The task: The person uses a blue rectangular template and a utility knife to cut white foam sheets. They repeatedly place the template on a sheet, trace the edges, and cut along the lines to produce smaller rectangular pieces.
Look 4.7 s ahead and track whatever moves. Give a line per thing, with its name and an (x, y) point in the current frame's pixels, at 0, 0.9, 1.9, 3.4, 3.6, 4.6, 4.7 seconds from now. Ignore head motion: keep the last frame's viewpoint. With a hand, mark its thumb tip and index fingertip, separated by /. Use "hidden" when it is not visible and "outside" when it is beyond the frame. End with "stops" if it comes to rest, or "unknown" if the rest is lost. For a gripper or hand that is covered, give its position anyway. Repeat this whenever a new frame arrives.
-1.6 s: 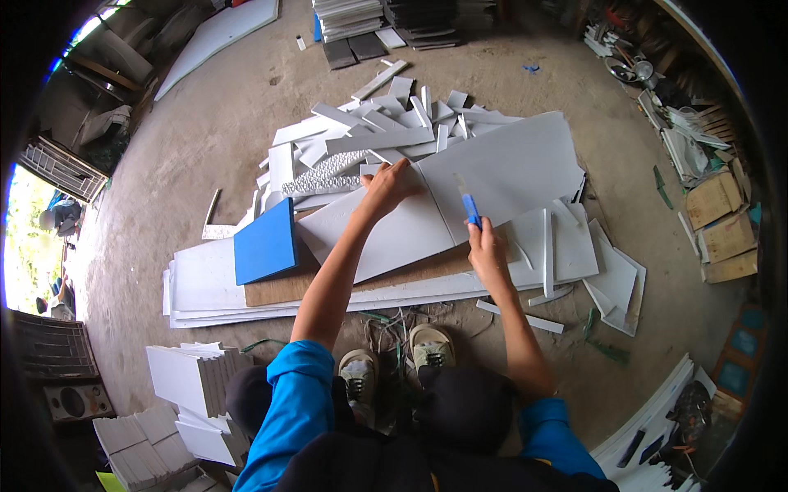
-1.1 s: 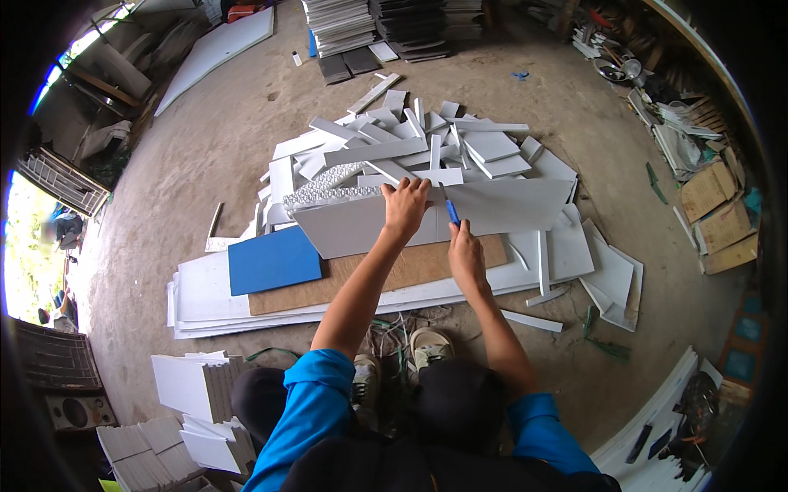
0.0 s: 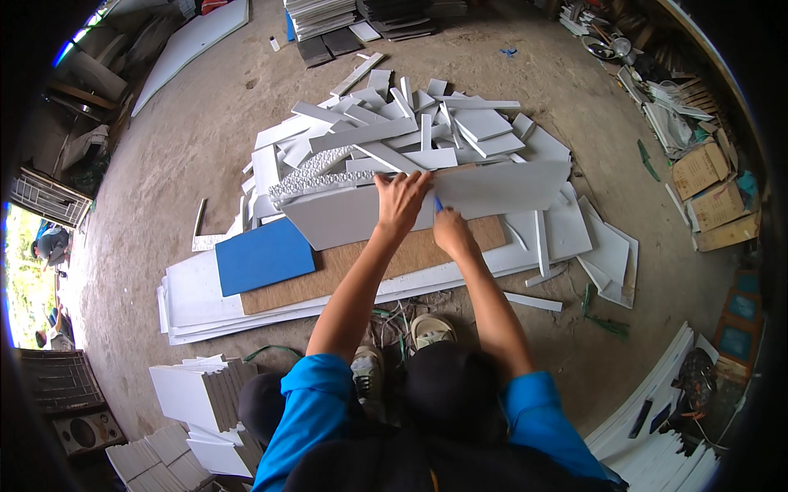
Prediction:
blue rectangular template: (265, 256) (265, 256) (242, 265) (352, 242) (329, 227) (294, 254) (303, 251)
blue utility knife: (438, 204) (441, 249) (311, 206) (423, 181) (426, 175) (393, 168) (393, 169)
white rectangular foam sheet: (361, 213) (354, 213) (372, 232) (352, 205) (341, 195) (364, 197) (368, 191)
wide white foam offcut: (502, 188) (491, 183) (485, 178) stops
left hand: (425, 188)/(427, 176) (423, 183)/(414, 168) (243, 278)/(222, 285) (321, 262)/(305, 261) (301, 249)/(284, 241) (313, 205)/(303, 182) (319, 203)/(310, 183)
right hand: (437, 218)/(446, 221) (439, 259)/(447, 261) (308, 215)/(322, 211) (413, 194)/(422, 191) (408, 185)/(412, 175) (360, 191)/(373, 164) (357, 194)/(380, 169)

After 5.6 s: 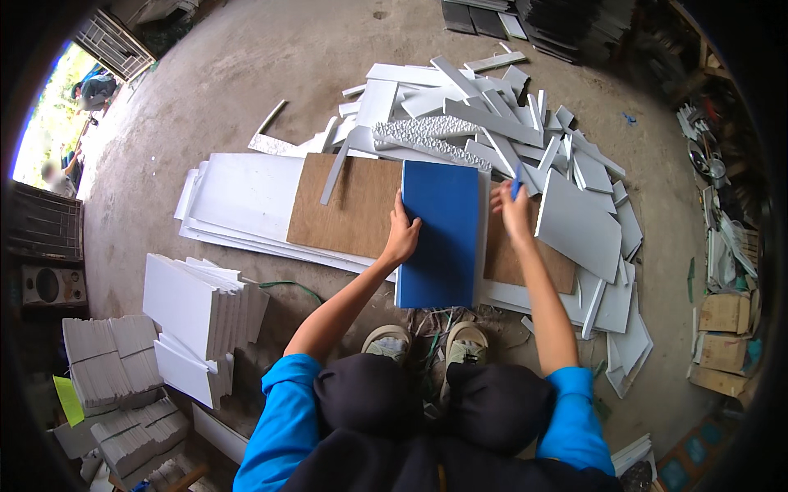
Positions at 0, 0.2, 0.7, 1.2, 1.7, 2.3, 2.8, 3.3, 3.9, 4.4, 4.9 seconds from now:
blue rectangular template: (440, 234) (439, 232) (440, 233) (438, 232) (438, 233) (436, 234) (436, 226) (434, 217) (430, 213) (435, 215) (436, 216)
blue utility knife: (516, 186) (492, 205) (496, 208) (496, 206) (495, 204) (487, 201) (504, 206) (492, 204) (459, 167) (480, 279) (475, 182)
white rectangular foam sheet: (483, 236) (481, 221) (481, 219) (478, 211) (479, 212) (478, 240) (476, 234) (475, 223) (480, 245) (475, 220) (484, 252)
left hand: (418, 219)/(396, 190) (419, 223)/(396, 198) (417, 238)/(400, 205) (414, 308)/(399, 250) (409, 303)/(400, 250) (423, 228)/(397, 190) (448, 316)/(467, 268) (454, 293)/(466, 245) (451, 281)/(455, 230) (448, 282)/(456, 227) (452, 280)/(451, 213)
right hand: (503, 186)/(503, 185) (479, 215)/(492, 210) (472, 225)/(491, 219) (469, 223)/(488, 216) (469, 224)/(489, 215) (464, 223)/(484, 211) (501, 212)/(505, 207) (490, 211)/(490, 219) (461, 173)/(466, 177) (481, 289)/(486, 287) (475, 192)/(482, 186)

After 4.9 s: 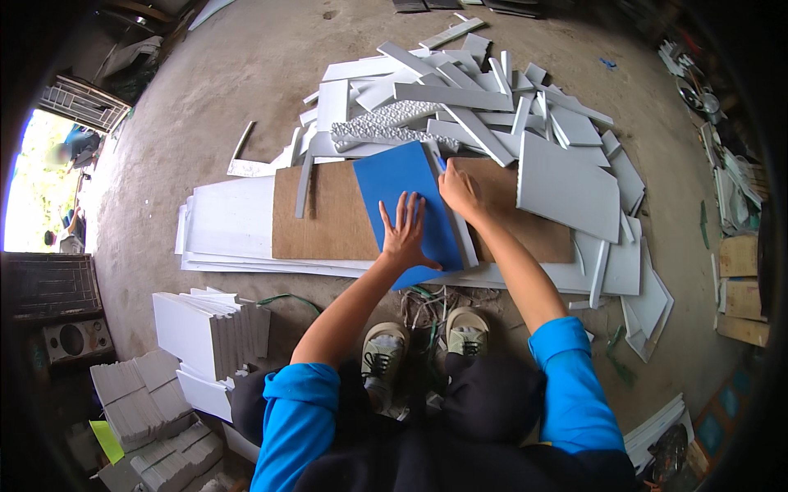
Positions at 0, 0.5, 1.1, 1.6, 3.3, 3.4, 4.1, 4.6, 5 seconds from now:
blue utility knife: (441, 162) (423, 149) (435, 180) (464, 223) (468, 261) (465, 243) (426, 151) (463, 243) (419, 150)
white rectangular foam sheet: (463, 234) (458, 231) (462, 239) (442, 198) (446, 201) (443, 198) (459, 224) (441, 195) (455, 231)
right hand: (443, 173)/(450, 165) (430, 157)/(434, 154) (435, 191)/(438, 196) (467, 232)/(472, 231) (470, 256)/(475, 255) (469, 245)/(474, 244) (428, 167)/(431, 171) (469, 247)/(472, 245) (425, 155)/(430, 155)

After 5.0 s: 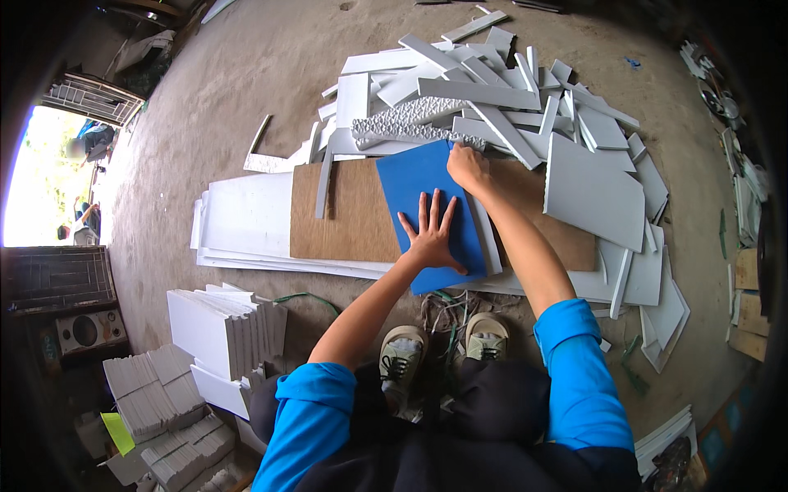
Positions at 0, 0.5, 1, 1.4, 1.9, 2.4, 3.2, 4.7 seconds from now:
blue rectangular template: (428, 209) (431, 209) (432, 211) (423, 215) (333, 217) (339, 208) stops
blue utility knife: (451, 146) (480, 226) (518, 228) (493, 193) (506, 193) (560, 223) (539, 171) (529, 158)
white rectangular foam sheet: (485, 234) (471, 187) (478, 205) (474, 206) (441, 204) (462, 214) (472, 208) (476, 221)
left hand: (461, 274)/(454, 198) (464, 271)/(454, 196) (465, 247)/(461, 194) (461, 235)/(464, 214) (378, 196)/(377, 177) (473, 145)/(461, 109) (503, 137)/(496, 122) (501, 150)/(508, 128)
right hand: (457, 152)/(462, 152) (481, 234)/(484, 233) (511, 233)/(518, 236) (475, 198)/(491, 190) (487, 192)/(502, 185) (548, 227)/(557, 204) (535, 190)/(547, 180) (529, 178)/(537, 186)

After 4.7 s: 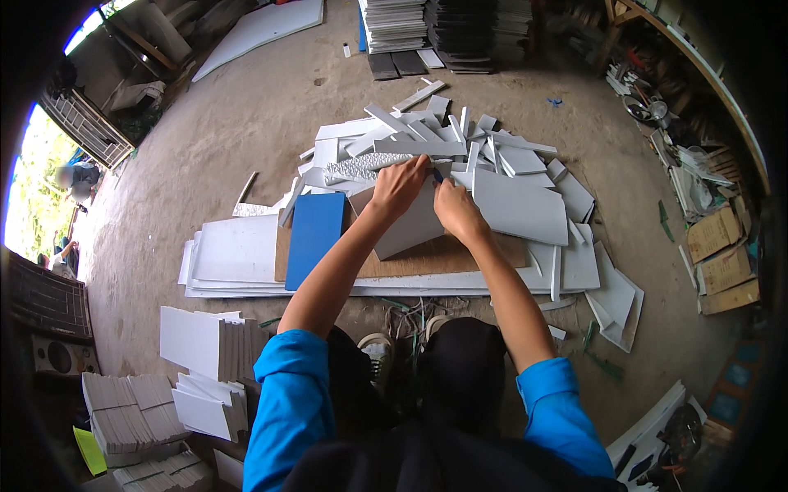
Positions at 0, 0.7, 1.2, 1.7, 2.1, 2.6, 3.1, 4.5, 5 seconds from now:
blue utility knife: (437, 176) (433, 183) (433, 186) (435, 193) (435, 196) (433, 206) (437, 249) (443, 259) (442, 266)
white rectangular foam sheet: (406, 219) (402, 219) (400, 218) (400, 218) (402, 219) (402, 215) (407, 213) (393, 203) (393, 203)
left hand: (418, 174)/(421, 160) (429, 166)/(421, 157) (432, 168)/(421, 159) (435, 177)/(421, 166) (432, 187)/(422, 173) (431, 184)/(420, 169) (438, 185)/(428, 169) (428, 257)/(435, 222) (428, 257)/(435, 222)
right hand: (438, 187)/(447, 194) (440, 199)/(442, 203) (437, 198)/(440, 204) (433, 201)/(440, 206) (434, 204)/(443, 211) (432, 211)/(439, 219) (434, 252)/(442, 260) (442, 264)/(449, 268) (441, 270)/(447, 273)

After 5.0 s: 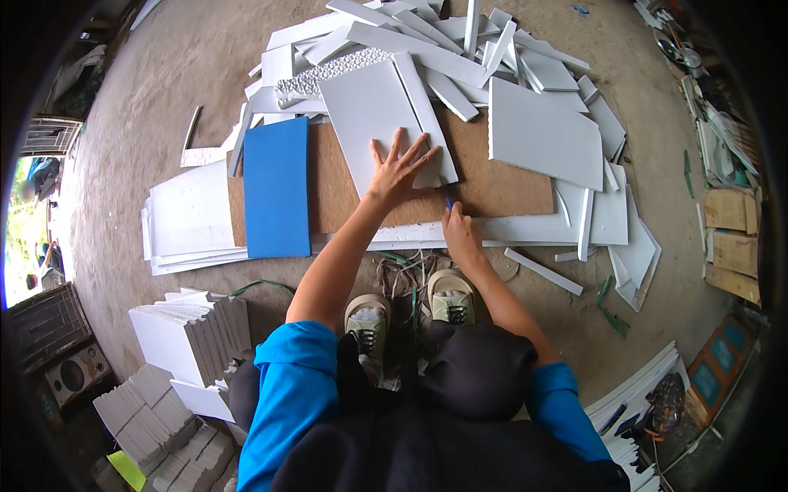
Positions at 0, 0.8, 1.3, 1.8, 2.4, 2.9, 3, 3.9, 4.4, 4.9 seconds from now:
blue utility knife: (448, 205) (461, 224) (448, 155) (464, 148) (453, 142) hidden hidden hidden (430, 160) (430, 154)
white rectangular foam sheet: (379, 125) (359, 127) (367, 136) (334, 119) (334, 156) (167, 212) (127, 266) (166, 347) stops
narrow white foam strip: (426, 117) (426, 117) (409, 117) (497, 106) (448, 99) hidden hidden hidden (430, 103) (430, 103)
left hand: (430, 194)/(439, 148) (417, 178)/(396, 134) (365, 164)/(334, 176) (341, 168)/(327, 179) (331, 197)/(315, 211) (177, 248)/(170, 260) (148, 297)/(144, 304) (192, 263)/(161, 255) (335, 206)/(309, 199) (288, 233)/(289, 252)
right hand: (447, 211)/(455, 214) (464, 227)/(471, 231) (427, 159)/(443, 148) (452, 124)/(463, 123) (443, 152)/(457, 131) (217, 173)/(210, 139) (166, 223)/(149, 193) (239, 189)/(228, 181) (438, 176)/(439, 157) (437, 167)/(441, 150)

